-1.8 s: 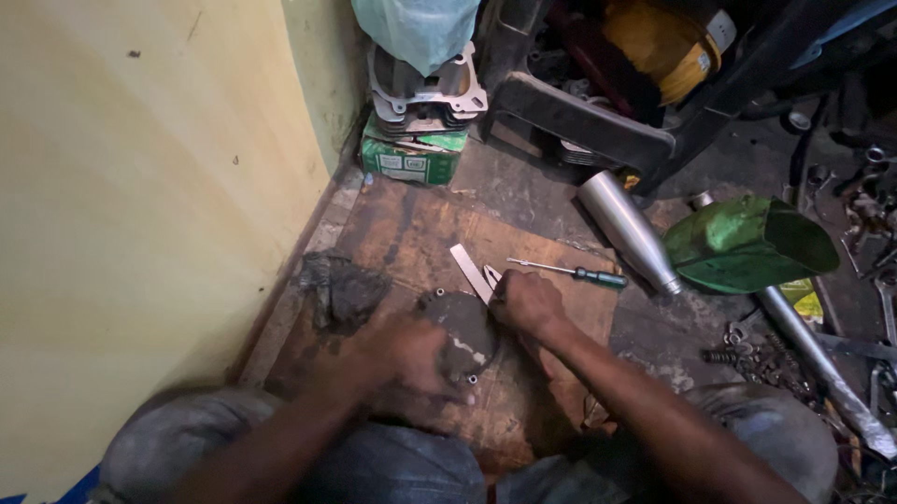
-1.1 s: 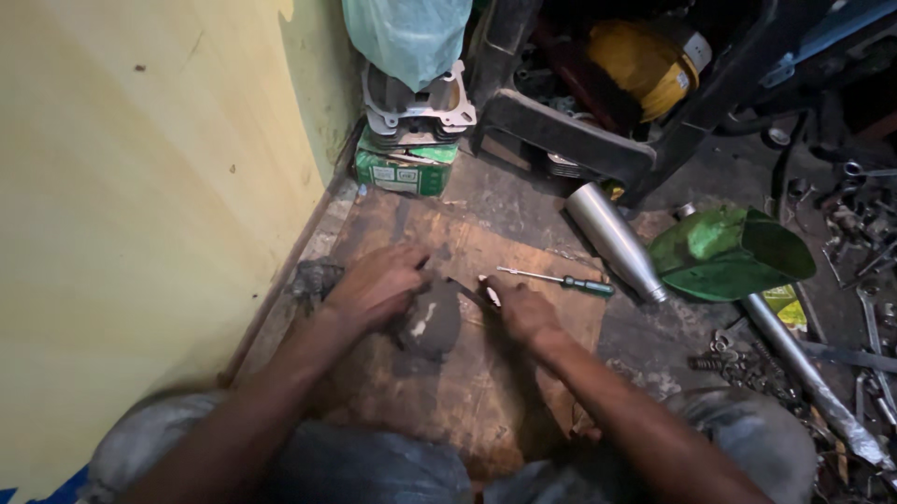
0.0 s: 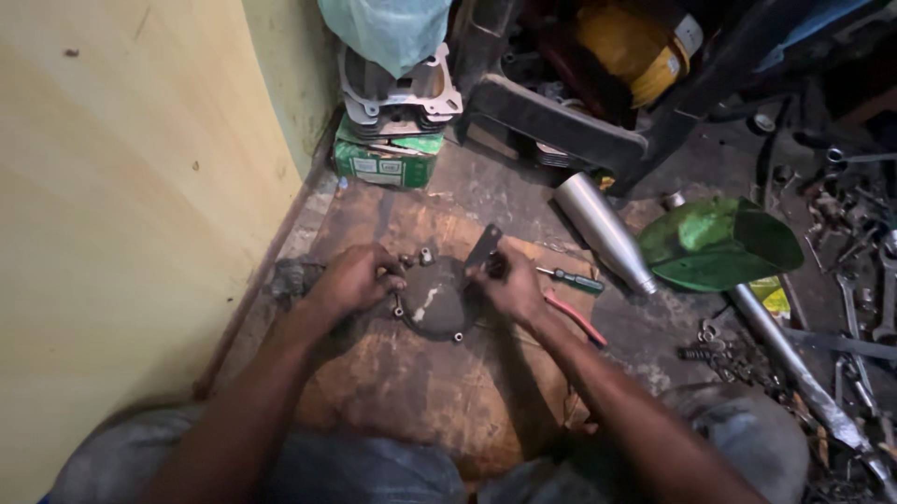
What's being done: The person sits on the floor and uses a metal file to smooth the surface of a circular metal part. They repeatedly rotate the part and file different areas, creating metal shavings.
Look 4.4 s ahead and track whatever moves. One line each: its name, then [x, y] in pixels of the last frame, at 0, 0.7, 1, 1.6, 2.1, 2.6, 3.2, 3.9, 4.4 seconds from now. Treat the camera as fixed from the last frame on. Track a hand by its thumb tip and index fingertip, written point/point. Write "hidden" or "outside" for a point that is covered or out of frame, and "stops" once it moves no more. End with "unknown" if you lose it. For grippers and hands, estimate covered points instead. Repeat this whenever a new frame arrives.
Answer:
flat metal file blade: [481, 252] [478, 253] [477, 257] [476, 253] [485, 248] [478, 237] [476, 237] [497, 229] [462, 253]
right hand: [470, 270]/[479, 259] [470, 266]/[474, 254] [472, 268]/[473, 257] [466, 265]/[469, 247] [476, 255]/[477, 245] [469, 250]/[475, 240] [465, 250]/[466, 244] [477, 245]/[477, 235] [453, 273]/[455, 265]

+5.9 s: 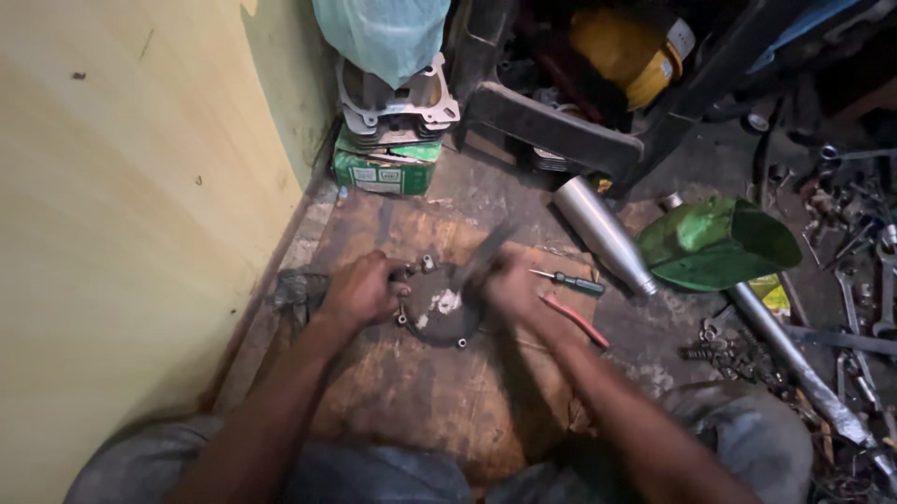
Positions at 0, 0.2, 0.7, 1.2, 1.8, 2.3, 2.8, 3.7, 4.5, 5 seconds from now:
flat metal file blade: [482, 253] [482, 245] [455, 268] [479, 239] [458, 262] [454, 259] [457, 260] [455, 242] [442, 263] [452, 257]
right hand: [477, 269]/[472, 262] [473, 257]/[471, 252] [446, 294]/[443, 281] [467, 250]/[465, 244] [449, 289]/[445, 283] [445, 284]/[442, 273] [446, 280]/[443, 273] [441, 263]/[438, 262] [438, 287]/[444, 279] [445, 271]/[438, 268]

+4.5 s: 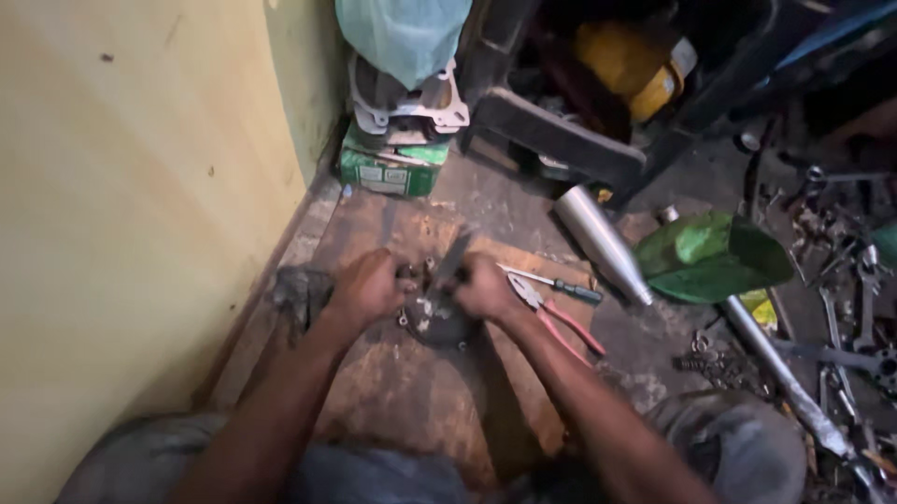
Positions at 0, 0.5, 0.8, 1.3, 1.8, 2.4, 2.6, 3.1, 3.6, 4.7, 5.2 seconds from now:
flat metal file blade: [450, 262] [462, 256] [444, 272] [476, 238] [457, 275] [486, 266] [485, 276] [516, 241] [483, 274] [494, 255] [515, 235]
right hand: [446, 286]/[451, 278] [454, 270]/[446, 266] [444, 299]/[445, 289] [457, 256]/[455, 255] [454, 300]/[453, 291] [477, 282]/[476, 274] [484, 295]/[480, 287] [496, 254]/[492, 259] [469, 290]/[471, 285] [482, 267]/[481, 264] [492, 242]/[498, 243]

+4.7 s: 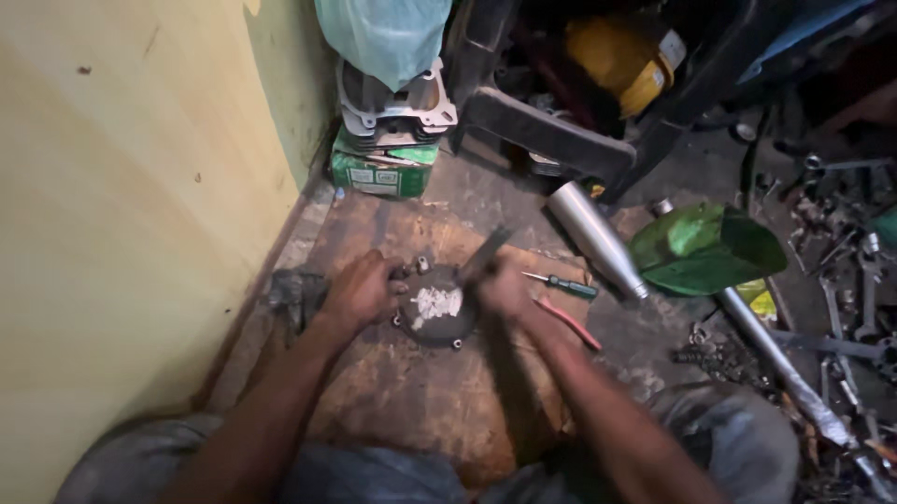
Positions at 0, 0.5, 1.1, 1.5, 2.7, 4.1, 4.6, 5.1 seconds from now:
flat metal file blade: [481, 258] [502, 236] [495, 231] [455, 257] [443, 252] [446, 250] [443, 255] [450, 248]
right hand: [469, 270]/[468, 266] [479, 244]/[485, 245] [469, 250]/[478, 256] [448, 280]/[449, 270] [439, 277]/[444, 271] [439, 274]/[433, 269] [437, 287]/[431, 279] [437, 273]/[430, 267]

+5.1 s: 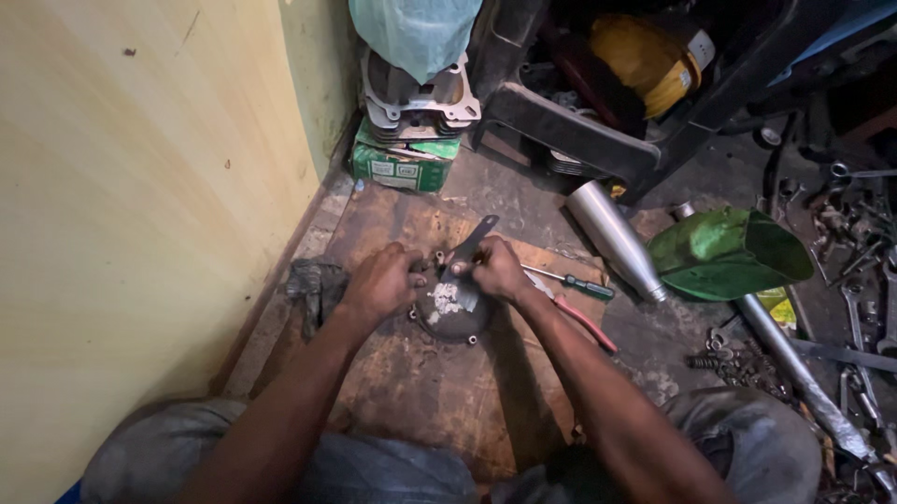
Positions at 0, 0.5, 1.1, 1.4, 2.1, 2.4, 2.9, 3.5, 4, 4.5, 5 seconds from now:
flat metal file blade: [469, 244] [465, 249] [467, 248] [465, 250] [469, 256] [464, 263] [511, 252] [510, 262] [510, 259] [490, 277] [496, 276]
left hand: [421, 285]/[420, 260] [417, 287]/[418, 267] [420, 288]/[420, 263] [422, 287]/[421, 262] [421, 282]/[420, 258] [417, 285]/[417, 261] [406, 297]/[410, 257] [411, 311]/[411, 287] [425, 305]/[415, 250] [424, 305]/[414, 273] [416, 307]/[410, 274]
right hand: [456, 268]/[448, 262] [453, 276]/[447, 270] [455, 272]/[450, 266] [455, 275]/[452, 267] [459, 287]/[459, 277] [460, 280]/[466, 274] [496, 260]/[495, 265] [502, 263]/[502, 266] [502, 260]/[499, 265] [487, 283]/[503, 288] [501, 258]/[505, 268]

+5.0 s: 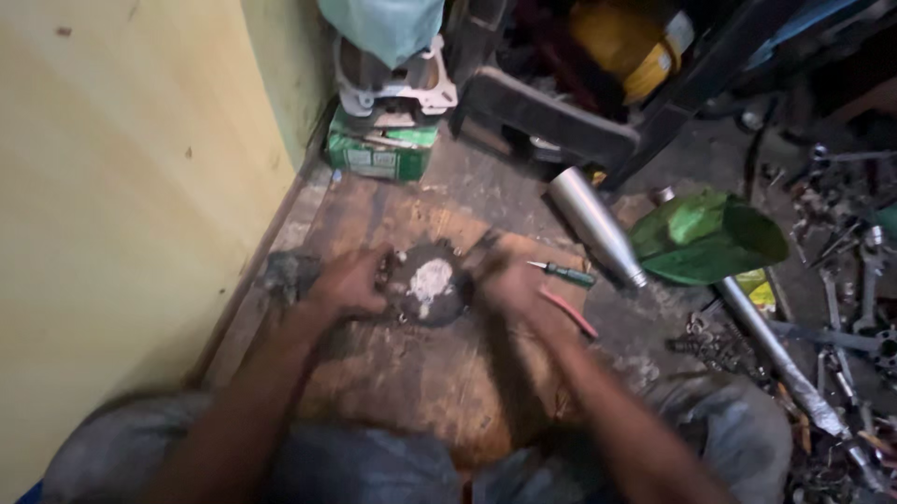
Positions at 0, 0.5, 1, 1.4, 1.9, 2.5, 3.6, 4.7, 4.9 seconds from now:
flat metal file blade: [474, 259] [498, 226] [467, 258] [476, 235] [461, 261] [456, 267] [497, 233] [471, 268] [518, 217]
right hand: [478, 241]/[483, 251] [493, 225]/[491, 234] [463, 267]/[472, 265] [468, 238]/[464, 244] [457, 269]/[465, 263] [454, 272]/[466, 269] [487, 233]/[490, 246] [468, 271]/[474, 270] [515, 221]/[514, 228]

